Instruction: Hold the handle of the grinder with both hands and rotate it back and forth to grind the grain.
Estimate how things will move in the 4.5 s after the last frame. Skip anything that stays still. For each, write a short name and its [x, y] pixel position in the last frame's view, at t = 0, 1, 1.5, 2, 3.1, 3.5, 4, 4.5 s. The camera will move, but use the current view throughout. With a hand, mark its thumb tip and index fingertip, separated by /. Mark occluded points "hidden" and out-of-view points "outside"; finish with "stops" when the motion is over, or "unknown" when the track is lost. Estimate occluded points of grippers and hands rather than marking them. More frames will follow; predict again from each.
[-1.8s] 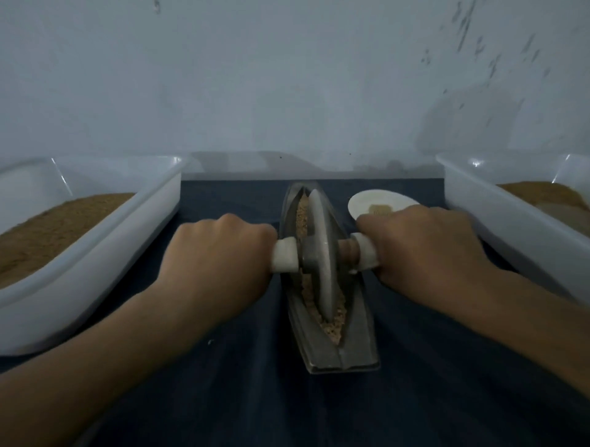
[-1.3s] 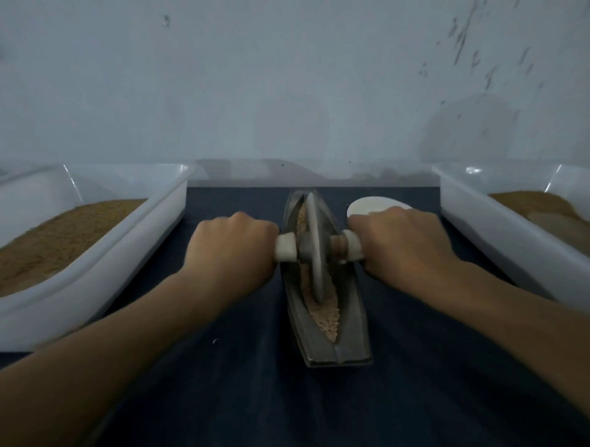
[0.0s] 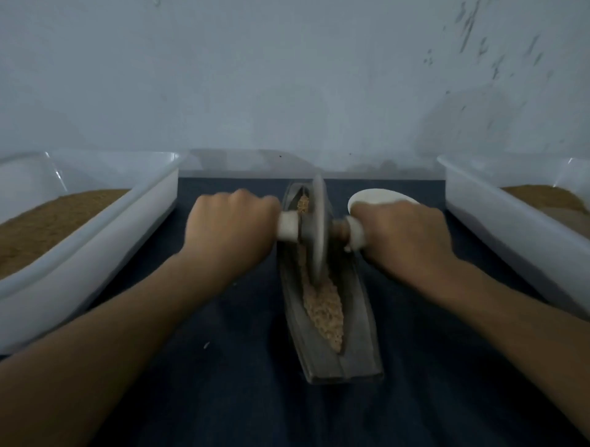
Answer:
metal grinding wheel with white-wrapped handles: [318, 229] [322, 252] [327, 258] [316, 254] [316, 244] [317, 249] [319, 244] [311, 227]
left hand: [253, 232]/[250, 226] [247, 248]/[243, 246] [248, 250]/[242, 246] [248, 262]/[245, 253] [248, 241]/[247, 239] [251, 258]/[247, 248] [253, 249]/[250, 241] [256, 240]/[253, 232]
right hand: [363, 225]/[367, 222] [382, 248]/[384, 239] [382, 256]/[386, 246] [382, 252]/[380, 242] [368, 232]/[370, 225] [378, 248]/[379, 236] [373, 246]/[377, 239] [363, 234]/[367, 225]

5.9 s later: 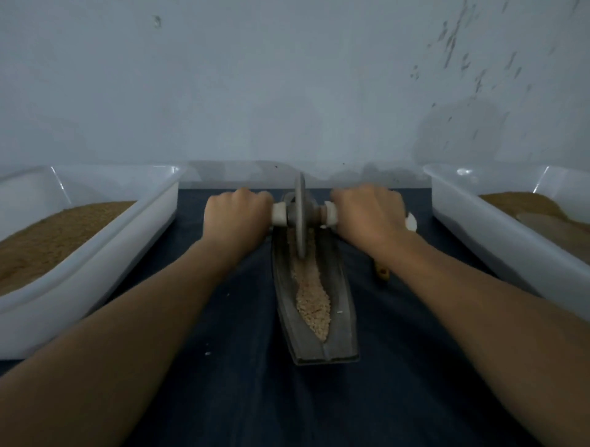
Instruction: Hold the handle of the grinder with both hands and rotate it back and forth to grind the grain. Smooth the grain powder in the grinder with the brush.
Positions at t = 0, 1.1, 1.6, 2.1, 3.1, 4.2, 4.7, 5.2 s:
metal grinding wheel with white-wrapped handles: [301, 215] [305, 210] [302, 212] [305, 215] [241, 183] [232, 180] [222, 176] [222, 176]
orange-handled brush: [380, 263] [380, 263] [380, 263] [380, 263] [374, 242] [301, 204] [309, 206] [310, 199]
left hand: [258, 218]/[256, 213] [264, 204]/[265, 202] [260, 217]/[258, 212] [259, 215]/[260, 216] [235, 219]/[229, 218] [236, 221]/[227, 223] [232, 217]/[221, 223] [233, 217]/[221, 222]
right hand: [339, 220]/[341, 213] [335, 219]/[340, 213] [338, 217]/[340, 211] [336, 220]/[342, 214] [359, 254]/[376, 230] [294, 201]/[306, 214] [303, 192]/[320, 210] [309, 179]/[321, 201]

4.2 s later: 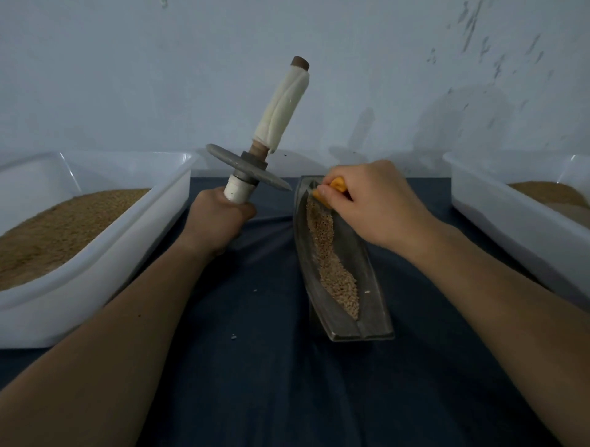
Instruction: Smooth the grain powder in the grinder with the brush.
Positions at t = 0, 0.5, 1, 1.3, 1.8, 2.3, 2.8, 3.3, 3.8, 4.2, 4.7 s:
metal grinding wheel with white-wrapped handles: [249, 167] [239, 162] stops
orange-handled brush: [326, 191] [335, 193] [336, 185] [338, 182] [335, 194] [337, 188] [369, 232] [367, 170] [338, 190] [335, 204] [345, 205]
right hand: [318, 187]/[329, 202] [328, 178]/[344, 197] [335, 164]/[344, 188] [343, 148]/[353, 182] [340, 164]/[349, 193] [341, 152]/[351, 186] [354, 158]/[381, 212] [374, 98]/[382, 144] [337, 125]/[356, 165] [328, 136]/[351, 171] [338, 134]/[361, 173]

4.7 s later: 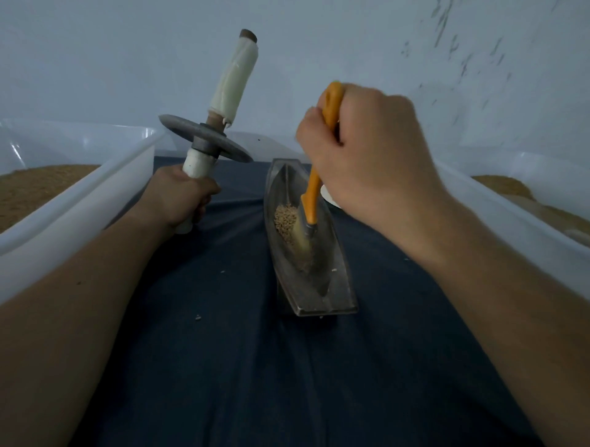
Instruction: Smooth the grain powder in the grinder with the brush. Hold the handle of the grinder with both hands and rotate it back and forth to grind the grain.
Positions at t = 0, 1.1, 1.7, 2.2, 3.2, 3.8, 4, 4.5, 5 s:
metal grinding wheel with white-wrapped handles: [206, 138] [218, 142] [213, 140] [215, 143] [303, 200] [300, 207] [295, 184] [296, 191] [297, 194]
orange-handled brush: [314, 182] [296, 178] [352, 141] [388, 185] hidden hidden hidden hidden hidden
left hand: [218, 186]/[204, 191] [223, 188]/[210, 190] [220, 188]/[208, 190] [222, 189]/[211, 191] [256, 203]/[253, 196] [247, 215]/[243, 208] [254, 186]/[251, 182] [250, 196]/[247, 193] [249, 195]/[247, 194]
right hand: [309, 109]/[331, 150] [296, 127]/[308, 156] [385, 95]/[376, 125] [390, 184]/[384, 183] [342, 215]/[340, 198] [341, 217]/[351, 208] [325, 193]/[328, 184] [331, 196]/[341, 188] [326, 201]/[338, 195]

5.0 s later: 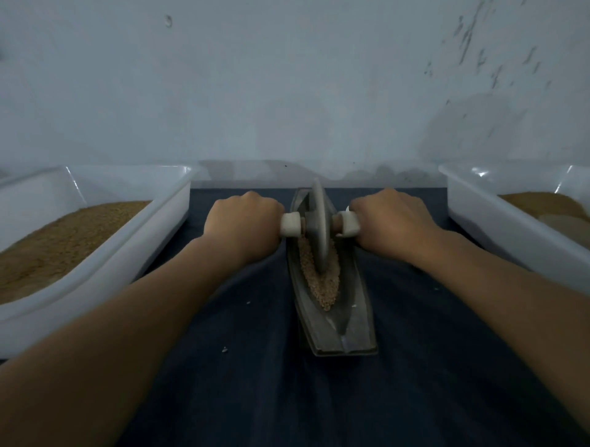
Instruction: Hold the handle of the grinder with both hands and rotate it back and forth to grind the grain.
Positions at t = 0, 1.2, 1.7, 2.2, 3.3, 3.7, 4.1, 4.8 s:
metal grinding wheel with white-wrapped handles: [319, 224] [315, 218] [316, 214] [317, 216] [321, 229] [319, 216] [321, 222] [320, 239]
left hand: [273, 227]/[271, 225] [275, 222]/[273, 218] [274, 219]/[272, 215] [276, 213]/[271, 209] [270, 234]/[272, 231] [277, 212]/[278, 211] [276, 218]/[278, 216] [269, 240]/[265, 236]
right hand: [348, 230]/[360, 224] [353, 222]/[361, 221] [347, 219]/[362, 222] [351, 218]/[357, 217] [365, 237]/[372, 233] [354, 223]/[359, 220] [353, 226]/[360, 223] [365, 239]/[376, 235]

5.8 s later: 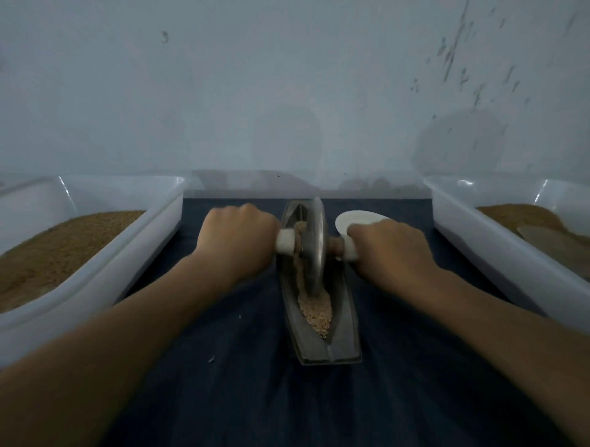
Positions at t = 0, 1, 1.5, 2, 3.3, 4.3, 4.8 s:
right hand: [359, 252]/[363, 248] [356, 251]/[359, 246] [357, 254]/[363, 248] [359, 254]/[362, 248] [350, 241]/[351, 236] [351, 241]/[354, 236] [359, 245]/[361, 241]

